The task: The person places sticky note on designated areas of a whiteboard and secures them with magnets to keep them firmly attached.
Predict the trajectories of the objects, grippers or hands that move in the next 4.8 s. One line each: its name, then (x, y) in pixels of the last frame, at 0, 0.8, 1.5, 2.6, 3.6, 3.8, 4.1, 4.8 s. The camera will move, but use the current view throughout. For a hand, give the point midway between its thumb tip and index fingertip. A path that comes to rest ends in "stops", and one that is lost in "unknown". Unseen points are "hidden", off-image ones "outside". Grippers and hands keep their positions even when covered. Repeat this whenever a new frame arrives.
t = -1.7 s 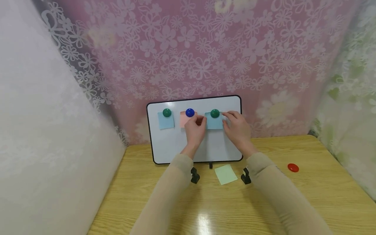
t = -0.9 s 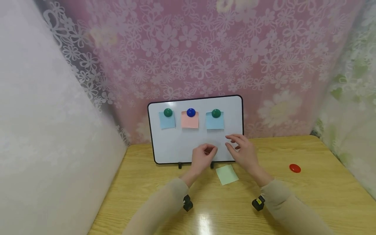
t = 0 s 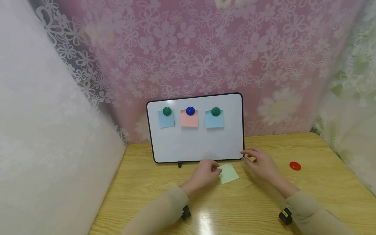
right hand: (246, 156) (274, 158) (294, 163) (296, 166) stops

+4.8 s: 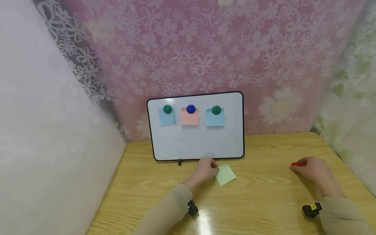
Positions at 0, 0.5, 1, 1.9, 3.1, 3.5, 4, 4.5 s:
light green sticky note: (225, 174) (223, 173) (223, 171) (218, 161) (207, 155) (204, 152) (201, 149) (198, 148)
red round magnet: (297, 164) (295, 162) (280, 159) (260, 155) (232, 151) (225, 150) (213, 149) (205, 148)
left hand: (222, 168) (220, 168) (219, 168) (215, 162) (205, 156) (203, 154) (200, 151) (198, 150)
right hand: (298, 165) (296, 163) (280, 160) (259, 155) (233, 151) (227, 150) (214, 149) (206, 148)

